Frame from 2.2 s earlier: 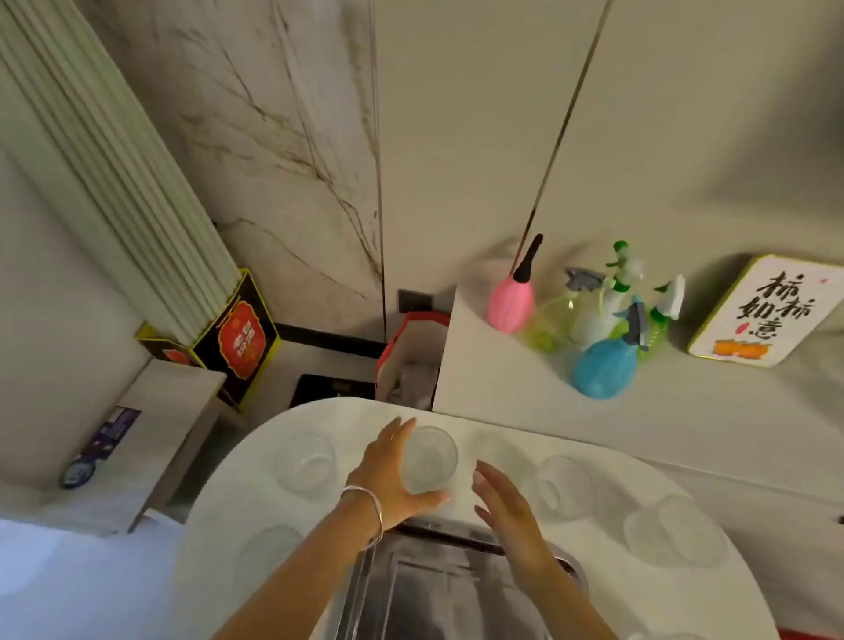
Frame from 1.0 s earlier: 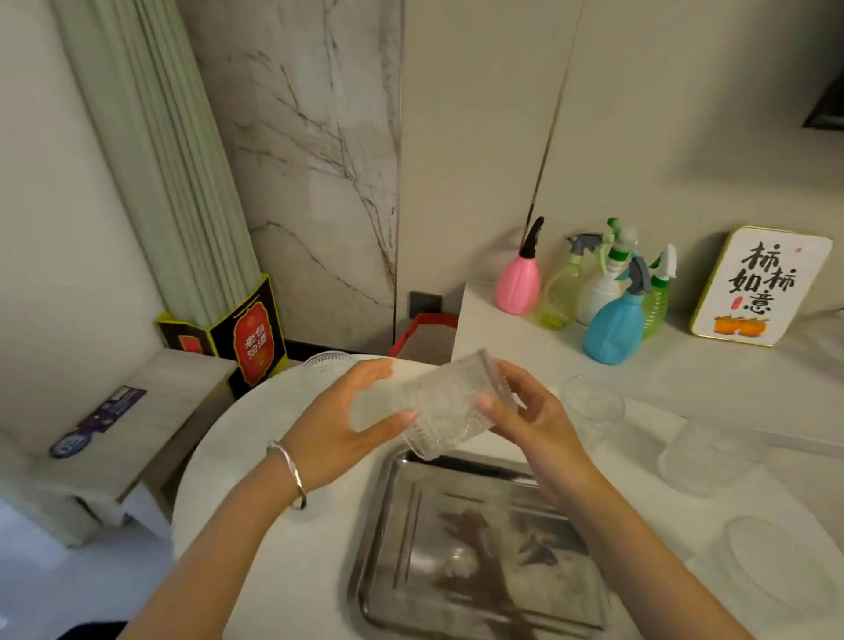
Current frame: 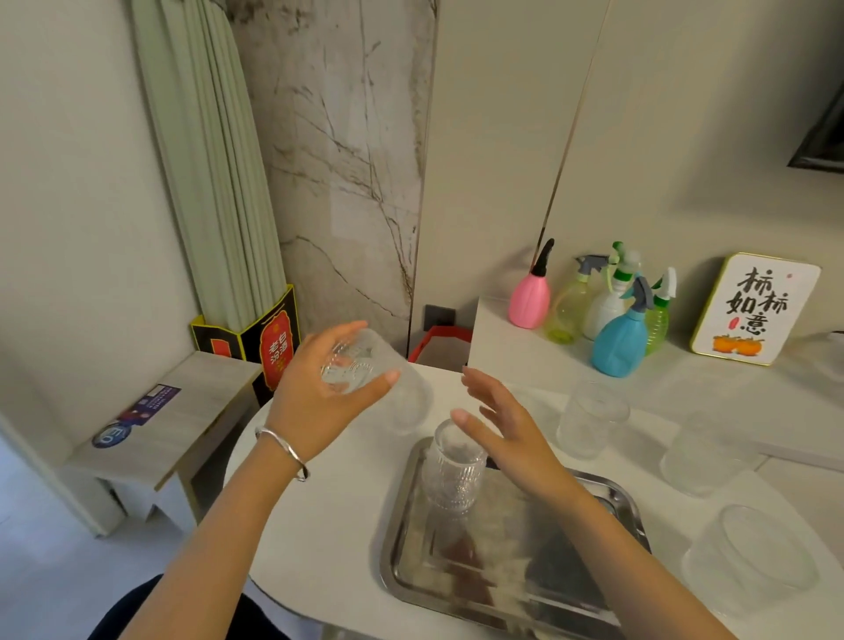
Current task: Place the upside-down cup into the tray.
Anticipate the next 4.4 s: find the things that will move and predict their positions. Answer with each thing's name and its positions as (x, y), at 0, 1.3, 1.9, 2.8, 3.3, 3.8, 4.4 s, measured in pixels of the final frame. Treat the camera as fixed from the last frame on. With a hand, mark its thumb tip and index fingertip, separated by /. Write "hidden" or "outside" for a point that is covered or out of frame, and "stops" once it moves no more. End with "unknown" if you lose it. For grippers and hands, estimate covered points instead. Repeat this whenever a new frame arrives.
clear ribbed glass cup: (374, 377) (529, 483) (519, 482) (519, 482) (519, 482) (522, 489) (522, 488)
clear ribbed glass cup: (591, 420) (591, 420) (591, 420) (600, 372) (623, 465) (598, 495) (582, 499)
left hand: (393, 375)/(368, 320) (487, 437)/(484, 418) (486, 435)/(486, 416) (570, 346)/(577, 347) (633, 409)/(629, 374) (551, 496)/(540, 430) (552, 493)/(538, 431)
right hand: (453, 411)/(458, 367) (514, 483)/(535, 430) (518, 459)/(534, 413) (650, 373)/(643, 351) (634, 463)/(626, 425) (577, 516)/(617, 465) (554, 515)/(597, 463)

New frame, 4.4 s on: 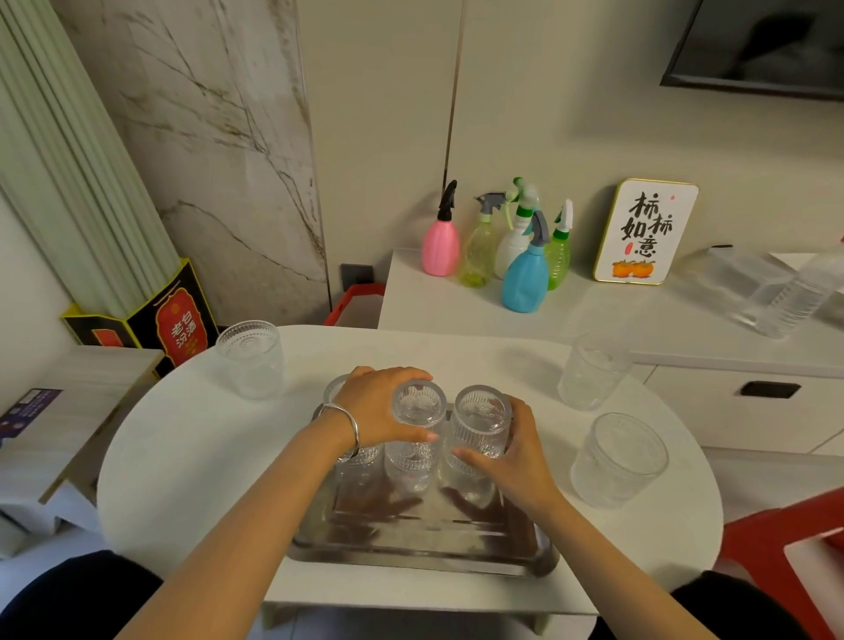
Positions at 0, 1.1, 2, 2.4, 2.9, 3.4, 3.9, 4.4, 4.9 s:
clear ribbed glass cup: (617, 459) (510, 360) (339, 483) (341, 484) (343, 493) stops
clear ribbed glass cup: (251, 359) (251, 359) (251, 359) (251, 359) (254, 358) (263, 356) (372, 306) (441, 422) (422, 487)
left hand: (441, 432)/(432, 375) (479, 361)/(463, 328) (333, 495)/(336, 427) (331, 494)/(333, 425) (276, 353)/(242, 307) (283, 353)/(235, 314) (323, 296)/(331, 266) (373, 401)/(383, 364) (372, 414)/(386, 379)
right hand: (450, 452)/(490, 396) (536, 352)/(547, 323) (346, 522)/(360, 461) (342, 522)/(358, 460) (346, 406)/(345, 366) (344, 399)/(337, 380) (376, 316)/(391, 269) (454, 432)/(460, 354) (400, 510)/(407, 432)

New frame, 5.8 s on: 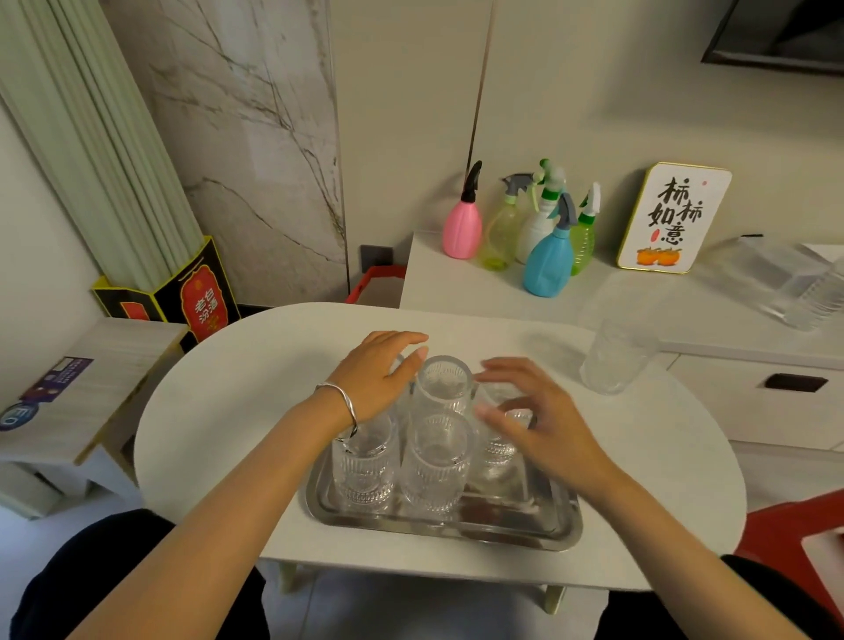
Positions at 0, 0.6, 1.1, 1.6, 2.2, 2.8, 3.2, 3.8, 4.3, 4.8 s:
clear ribbed glass cup: (498, 422) (498, 422) (498, 422) (498, 422) (498, 422) (498, 422) (507, 396) (514, 393) stops
clear ribbed glass cup: (365, 462) (365, 462) (365, 462) (365, 462) (365, 462) (365, 462) (364, 454) (375, 453) (378, 476) (378, 476)
clear ribbed glass cup: (617, 356) (614, 354) (584, 295) (555, 358) (529, 465) (509, 471) (510, 470) (518, 463) stops
left hand: (423, 349)/(428, 332) (518, 333)/(508, 327) (553, 283)/(540, 287) (558, 321)/(547, 263) (468, 436)/(464, 373) (440, 423)/(416, 336) (390, 495)/(357, 372) (405, 483)/(377, 373) (426, 478)/(392, 348) (447, 482)/(457, 399)
right hand: (472, 408)/(468, 379) (588, 343)/(626, 314) (611, 285)/(609, 261) (542, 379)/(537, 318) (506, 498)/(531, 427) (481, 500)/(521, 423) (485, 509)/(537, 389) (490, 505)/(533, 392) (494, 504)/(544, 386) (506, 504)/(504, 423)

